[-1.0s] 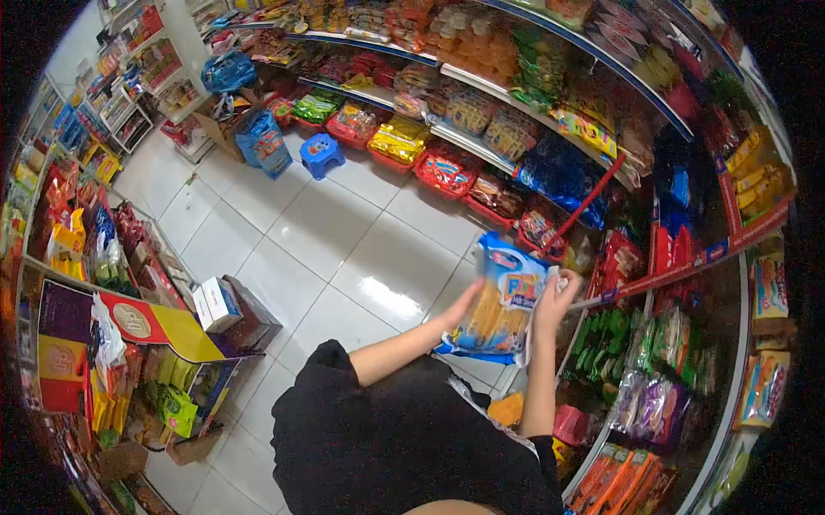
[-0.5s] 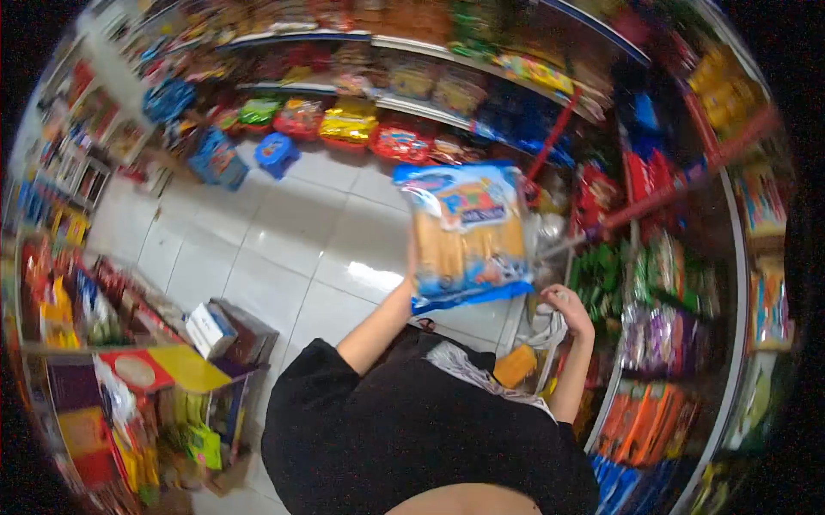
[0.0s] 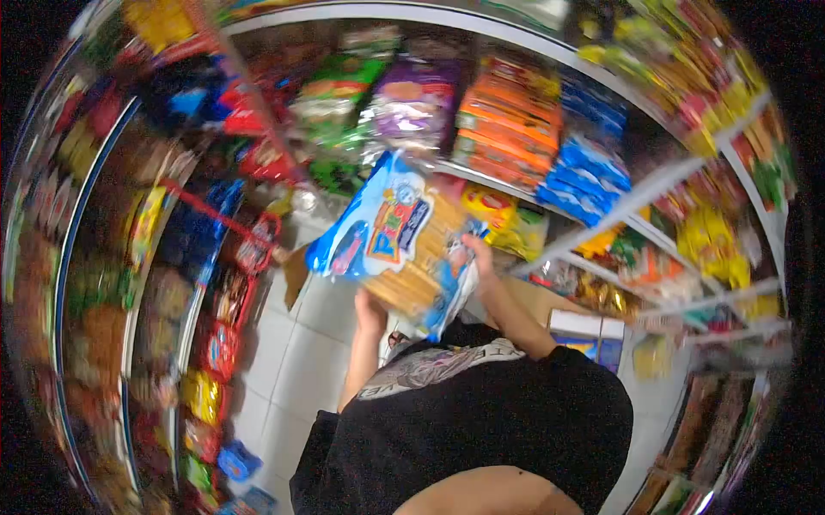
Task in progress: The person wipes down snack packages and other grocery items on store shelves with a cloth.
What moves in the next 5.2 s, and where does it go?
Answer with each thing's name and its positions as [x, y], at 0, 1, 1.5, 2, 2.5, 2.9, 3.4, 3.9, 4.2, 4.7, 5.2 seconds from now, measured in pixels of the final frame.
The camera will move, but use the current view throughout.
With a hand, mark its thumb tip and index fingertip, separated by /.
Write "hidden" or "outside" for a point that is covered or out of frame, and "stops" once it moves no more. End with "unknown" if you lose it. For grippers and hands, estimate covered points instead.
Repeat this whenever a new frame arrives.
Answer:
light grey cloth: [372, 287] [414, 261] [254, 443] [218, 505] outside outside outside hidden hidden hidden hidden
left hand: [346, 283]/[370, 262] [358, 295]/[367, 290] outside/[281, 513] outside outside outside outside unknown
right hand: [467, 235]/[451, 247] [410, 214]/[399, 223] [224, 433]/[229, 437] [196, 499]/[204, 505] outside outside unknown

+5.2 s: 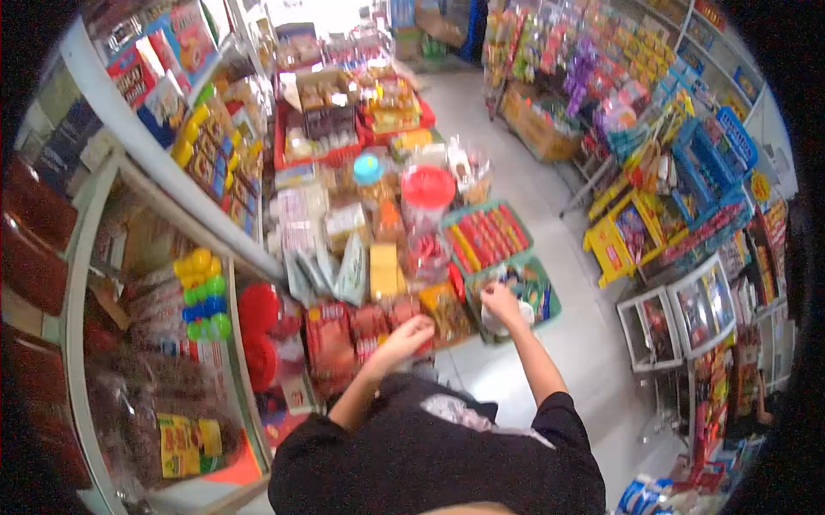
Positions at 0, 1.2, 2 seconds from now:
light grey cloth: [508, 313] [478, 275] [454, 251]
left hand: [430, 332]/[432, 326] [427, 266]/[439, 266] [434, 256]/[450, 250]
right hand: [483, 293]/[488, 292] [455, 289]/[460, 279] [444, 257]/[450, 242]

